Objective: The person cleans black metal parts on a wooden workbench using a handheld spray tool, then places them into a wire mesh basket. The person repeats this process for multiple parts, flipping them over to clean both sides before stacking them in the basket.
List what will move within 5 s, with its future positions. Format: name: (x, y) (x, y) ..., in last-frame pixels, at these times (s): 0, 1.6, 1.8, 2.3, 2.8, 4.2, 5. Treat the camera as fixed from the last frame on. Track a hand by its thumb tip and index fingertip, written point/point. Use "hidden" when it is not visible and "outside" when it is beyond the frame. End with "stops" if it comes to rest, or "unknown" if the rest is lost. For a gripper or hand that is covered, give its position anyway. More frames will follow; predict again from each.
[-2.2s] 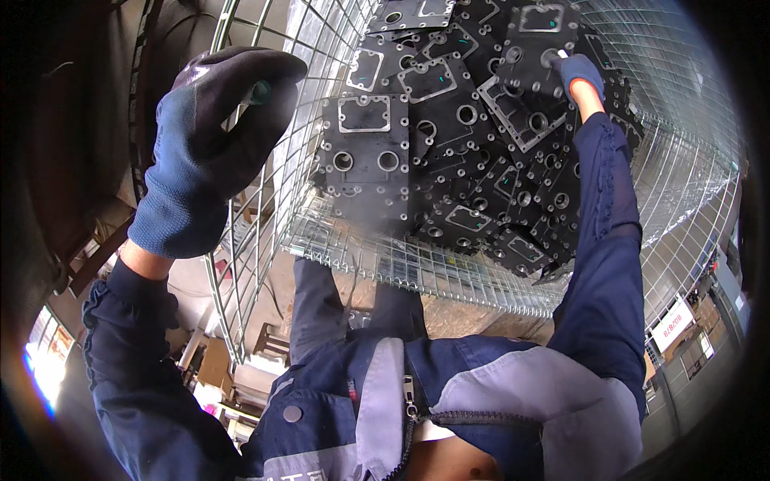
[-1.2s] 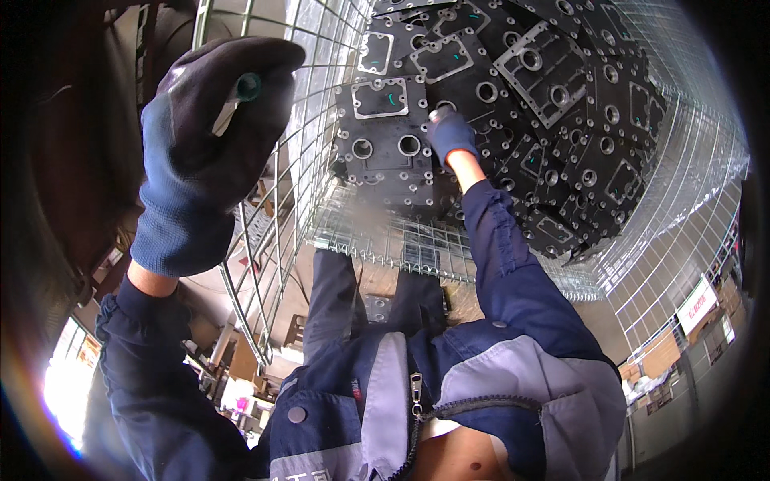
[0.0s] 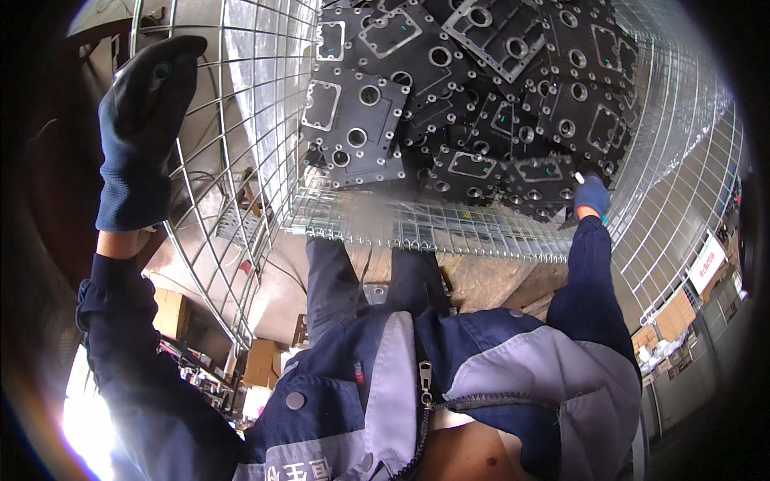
white marker with green tip: (582, 182) (398, 113) (412, 131) (419, 123) (611, 194) outside (442, 79)
green marker cap: (161, 72) (158, 83) (151, 87) (152, 82) (162, 77) (168, 88) (158, 84)
black metal cover plate: (547, 183) (524, 187) stops
black metal cover plate: (346, 112) (349, 118) (362, 119) (390, 126) (574, 169) hidden (553, 172)
ribbed black metal cover plate: (497, 32) (497, 32) (497, 32) (497, 32) (497, 32) (442, 10) (494, 28)
right hand: (571, 174)/(578, 177) (386, 109)/(387, 108) (402, 125)/(403, 124) (420, 126)/(426, 124) (599, 187)/(607, 189) outside (443, 64)/(432, 75)

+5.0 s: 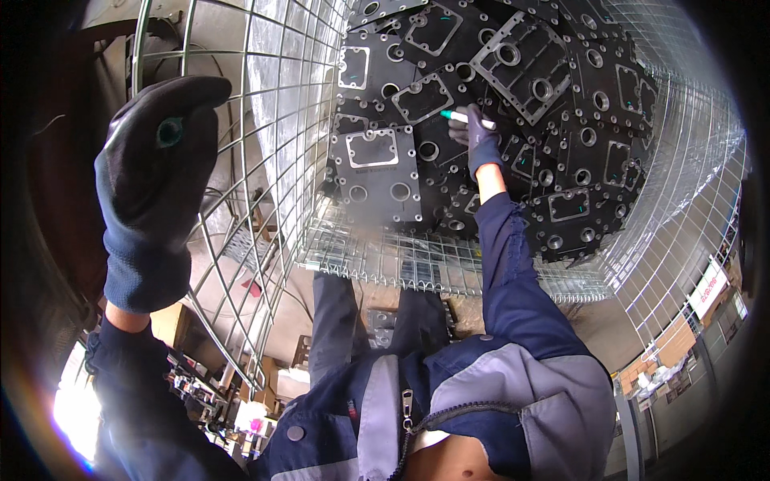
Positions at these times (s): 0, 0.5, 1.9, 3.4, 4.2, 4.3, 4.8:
white marker with green tip: (467, 119) (459, 113) (381, 109) (628, 252) (461, 111) (451, 116) (455, 135)
green marker cap: (170, 131) (165, 127) (161, 138) (168, 110) (131, 151) hidden hidden
black metal cover plate: (377, 173) (377, 173) (373, 171) (596, 231) (591, 218) stops
black metal cover plate: (436, 118) (436, 118) (436, 118) (436, 118) (441, 120) (432, 122) (445, 139)
left hand: (204, 124)/(213, 92) (199, 119)/(210, 87) (198, 114)/(207, 87) (194, 110)/(204, 75) (155, 133)/(174, 92) (152, 134)/(170, 97) (153, 131)/(164, 99)
right hand: (469, 103)/(456, 113) (451, 109)/(449, 102) (365, 113)/(371, 116) (625, 247)/(631, 250) (468, 119)/(472, 111) (463, 123)/(465, 116) (459, 140)/(460, 137)

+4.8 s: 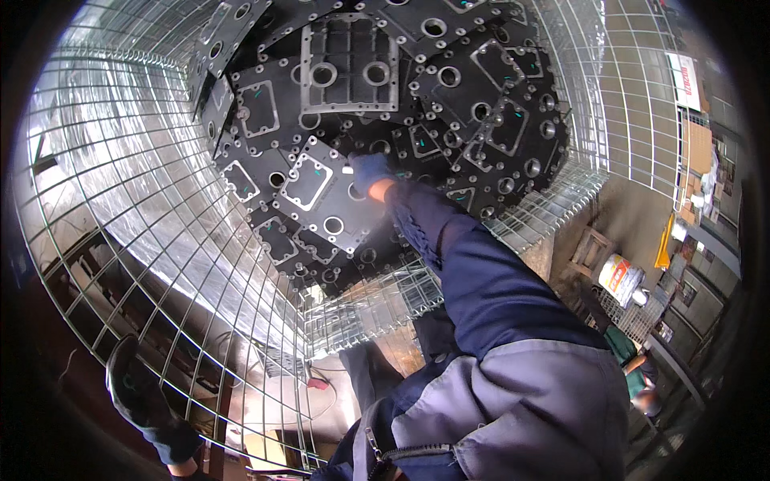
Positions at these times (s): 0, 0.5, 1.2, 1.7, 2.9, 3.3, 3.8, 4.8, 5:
white marker with green tip: (350, 171) (529, 77) (345, 202) (332, 214) (305, 253) (382, 262) (481, 374) (389, 444) (397, 444)
green marker cap: hidden hidden (126, 370) (123, 372) (122, 377) (122, 350) hidden hidden hidden
black metal cover plate: (327, 195) (493, 95) (465, 97) (465, 97) (465, 97) (465, 97) hidden hidden hidden
black metal cover plate: hidden hidden (348, 275) (348, 275) (320, 223) (339, 265) stops
left hand: (131, 366)/(123, 344) (133, 343)/(125, 327) (137, 369)/(125, 347) (134, 382)/(122, 353) (129, 358)/(118, 333) (134, 353)/(125, 335) (131, 327)/(123, 299) (117, 290)/(117, 276) (111, 261)/(110, 252)
right hand: (357, 172)/(356, 167) (518, 96)/(522, 69) (330, 200)/(331, 206) (319, 217)/(319, 217) (310, 252)/(306, 239) (359, 260)/(358, 258) (469, 369)/(462, 368) (405, 434)/(397, 432) (409, 434)/(404, 431)

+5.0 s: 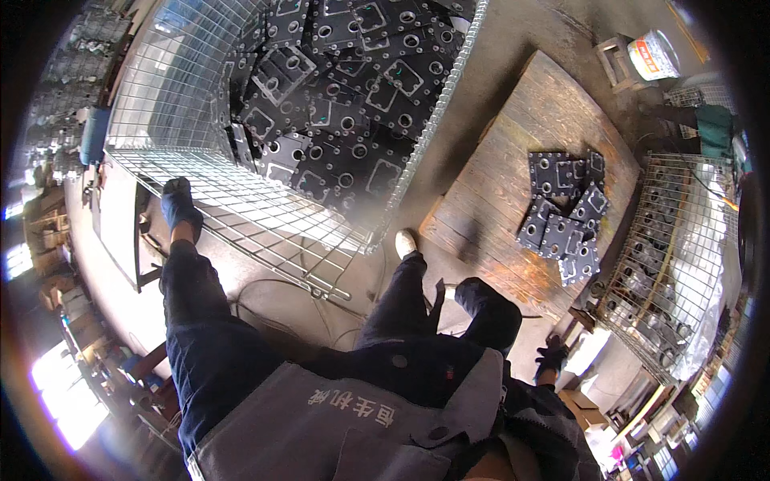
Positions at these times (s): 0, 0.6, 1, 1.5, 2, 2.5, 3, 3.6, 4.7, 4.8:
white marker with green tip: (547, 355) (542, 313) (543, 272) (500, 262) (496, 263) (488, 276) (502, 369) (458, 333) stops
small folding stool with woven seat: (402, 323) (402, 323) (402, 323) (402, 323) (402, 323) (402, 323) (422, 303) hidden (426, 290) (424, 292)
left hand: (184, 179)/(185, 183) (267, 127)/(259, 126) (497, 229)/(503, 220) (470, 267)/(468, 261) (471, 264)/(476, 259) (474, 263)/(482, 260) (436, 287)/(437, 278) (422, 268)/(423, 260) (427, 281)/(427, 275) (425, 283)/(425, 277)
right hand: (556, 334)/(552, 336) (556, 286)/(548, 285) (552, 262)/(536, 258) (502, 261)/(490, 261) (498, 260)/(488, 258) (496, 276)/(490, 270) (502, 369)/(505, 364) (458, 345)/(461, 342) (525, 355)/(529, 355) (500, 369)/(504, 369)

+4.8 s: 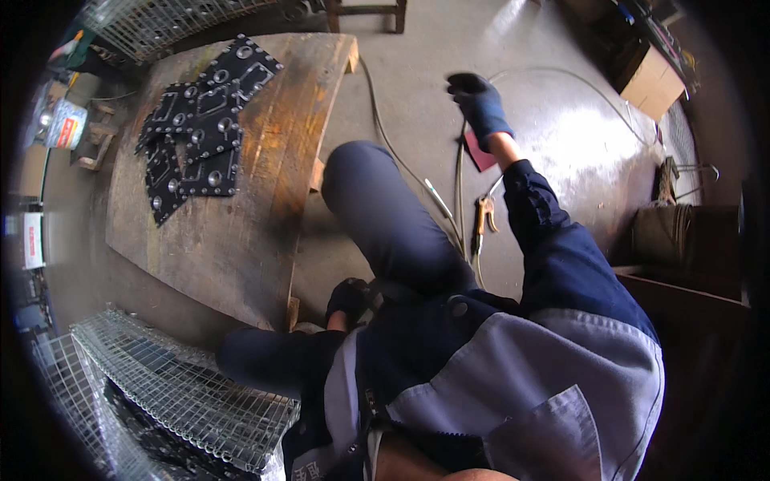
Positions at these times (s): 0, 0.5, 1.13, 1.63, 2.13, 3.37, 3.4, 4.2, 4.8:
black metal cover plate: (213, 132) (213, 132) (213, 132) (213, 132) (213, 132) (224, 144) (220, 149) (262, 172) (253, 176)
orange air blow gun: (485, 213) (488, 214) (565, 160) (299, 13) (225, 130) (245, 101) (241, 107) (369, 139) (347, 131)
small folding stool with woven seat: (375, 298) (365, 321) (388, 295) (392, 277) (381, 287) stops
left hand: (369, 292)/(364, 291) (355, 304)/(352, 302) (372, 283)/(370, 282) (380, 257)/(377, 257) (350, 245)/(354, 248) (247, 156)/(250, 158) (249, 162)/(250, 165) (245, 193)/(240, 192) (238, 195)/(234, 192)
right hand: (458, 96)/(456, 87) (480, 222)/(488, 219) (553, 164)/(567, 155) (353, 19)/(348, 7) (254, 123)/(261, 111) (261, 111)/(270, 107) (259, 118)/(268, 115) (366, 146)/(370, 161) (347, 140)/(354, 152)

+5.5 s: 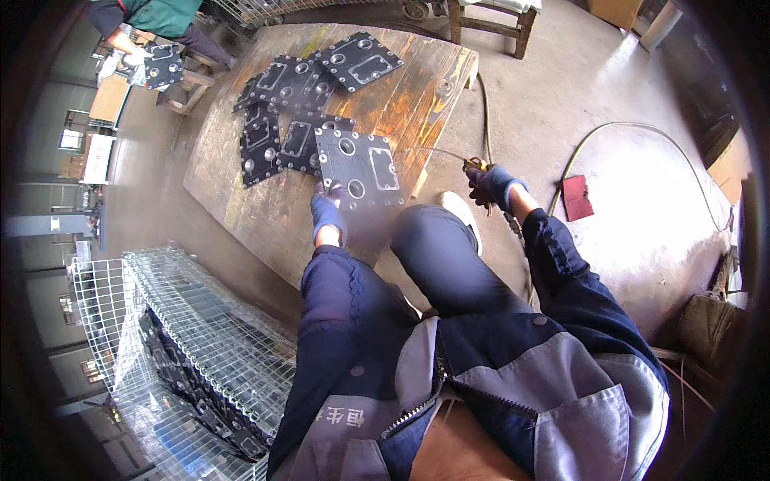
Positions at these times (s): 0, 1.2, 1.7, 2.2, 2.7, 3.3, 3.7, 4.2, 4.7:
black metal cover plate: (359, 167) (358, 168) (351, 169) (354, 175) (291, 243) (298, 246) stops
black metal cover plate: (301, 144) (301, 144) (301, 144) (301, 144) (301, 144) (301, 144) (315, 146) (326, 171) (335, 179)
orange air blow gun: (476, 168) (481, 199) (469, 194) (499, 188) (538, 194) (514, 177) (406, 122) (468, 153) (447, 170)
left hand: (334, 183)/(333, 180) (339, 183)/(337, 180) (337, 183)/(331, 179) (347, 181)/(338, 186) (281, 256)/(286, 251) (332, 211)/(342, 208) (322, 169)/(334, 167) (349, 195)/(356, 199) (334, 219)/(321, 220)
right hand: (461, 176)/(465, 190) (477, 201)/(475, 218) (470, 200)/(472, 215) (494, 192)/(496, 199) (530, 194)/(530, 195) (506, 179)/(504, 179) (404, 133)/(414, 130) (464, 154)/(463, 172) (441, 178)/(444, 187)

